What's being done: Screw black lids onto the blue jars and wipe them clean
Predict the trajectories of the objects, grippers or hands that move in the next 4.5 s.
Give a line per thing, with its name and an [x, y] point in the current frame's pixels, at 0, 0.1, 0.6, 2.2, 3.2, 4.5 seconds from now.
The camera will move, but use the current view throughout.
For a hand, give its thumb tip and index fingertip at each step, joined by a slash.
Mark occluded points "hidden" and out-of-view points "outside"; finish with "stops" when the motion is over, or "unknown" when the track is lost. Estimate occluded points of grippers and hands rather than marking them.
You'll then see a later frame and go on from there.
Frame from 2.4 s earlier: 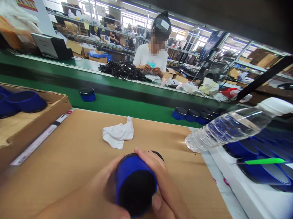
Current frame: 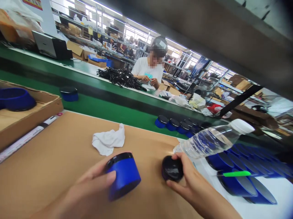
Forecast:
blue jar with black lid: [173, 168] [175, 179] stops
blue jar with black lid: [123, 175] [120, 176] [120, 188] [122, 192] [124, 202] [129, 193]
left hand: [117, 165]/[126, 160] [114, 160]/[126, 159] [116, 166]/[126, 168] [126, 208]/[130, 164] [125, 212]/[129, 174] [113, 191]/[131, 167]
right hand: [170, 180]/[170, 162] [172, 184]/[173, 165] outside/[127, 155] [137, 198]/[128, 172] unknown

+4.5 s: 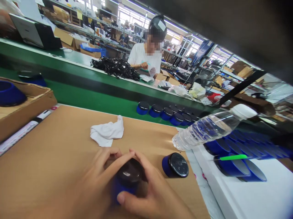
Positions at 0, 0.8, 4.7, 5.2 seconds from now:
blue jar with black lid: [129, 179] [164, 176] hidden hidden
left hand: [113, 178]/[130, 156] [149, 114]/[152, 101] unknown
right hand: [117, 198]/[122, 153] [150, 194]/[165, 164] outside outside

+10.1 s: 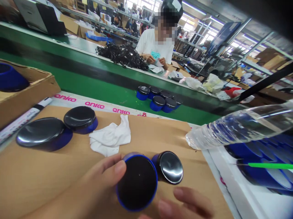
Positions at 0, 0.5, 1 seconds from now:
blue jar with black lid: [136, 181] [105, 143] [76, 106]

